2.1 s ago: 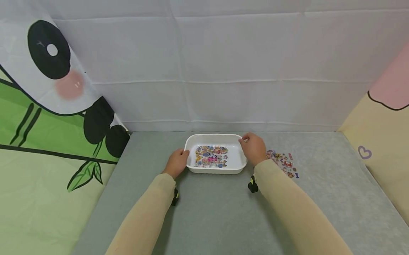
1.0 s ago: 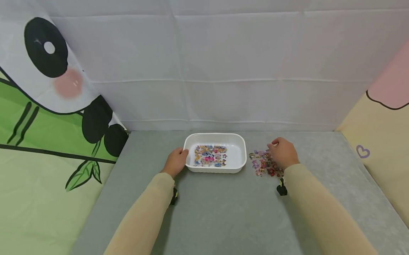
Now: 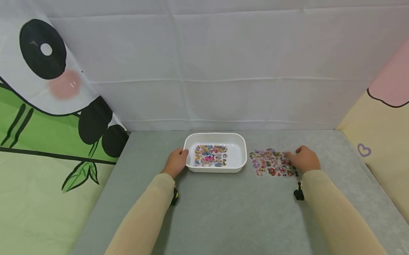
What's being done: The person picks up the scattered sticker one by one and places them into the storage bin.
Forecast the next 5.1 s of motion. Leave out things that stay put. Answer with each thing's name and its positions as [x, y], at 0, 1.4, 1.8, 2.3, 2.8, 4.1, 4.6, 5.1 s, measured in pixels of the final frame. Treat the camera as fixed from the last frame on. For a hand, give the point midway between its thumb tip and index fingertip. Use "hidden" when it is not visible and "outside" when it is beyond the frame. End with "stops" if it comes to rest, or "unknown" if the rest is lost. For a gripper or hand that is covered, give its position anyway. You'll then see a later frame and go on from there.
clear sticker sheet with round red and orange cartoons: [282, 164] [283, 164] [285, 159] [285, 152] [272, 142] [238, 147] [231, 150] [231, 154]
right hand: [284, 153] [284, 153] [287, 149] [287, 143] [274, 135] [241, 137] [234, 138] [232, 140]

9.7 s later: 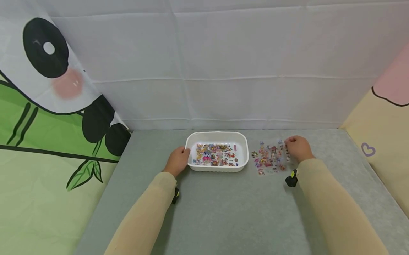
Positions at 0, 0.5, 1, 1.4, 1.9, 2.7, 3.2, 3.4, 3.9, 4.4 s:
clear sticker sheet with small multicolored figures: [274, 153] [272, 145] [263, 140] [257, 141] [244, 144] [231, 149] [229, 151] [228, 152] [222, 154] [222, 154]
right hand: [280, 142] [278, 135] [268, 131] [261, 131] [249, 134] [237, 136] [234, 139] [234, 139] [243, 137] [254, 136]

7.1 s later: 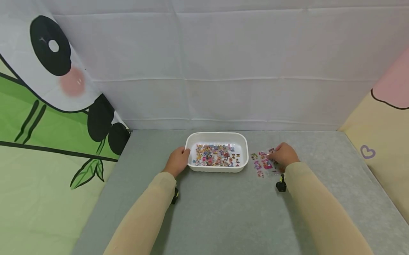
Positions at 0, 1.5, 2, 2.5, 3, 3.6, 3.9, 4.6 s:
clear sticker sheet with pink and purple figures: [267, 163] [269, 149] [265, 141] [249, 139] [233, 141] [216, 145] [213, 149] [213, 155]
right hand: [265, 155] [272, 139] [267, 132] [251, 131] [237, 136] [219, 139] [217, 142] [222, 140]

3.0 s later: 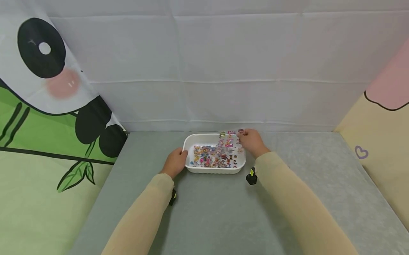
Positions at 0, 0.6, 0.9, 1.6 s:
clear sticker sheet with pink and purple figures: [231, 142] [214, 147] [211, 151] [210, 156]
right hand: [234, 137] [216, 140] [215, 143] [220, 141]

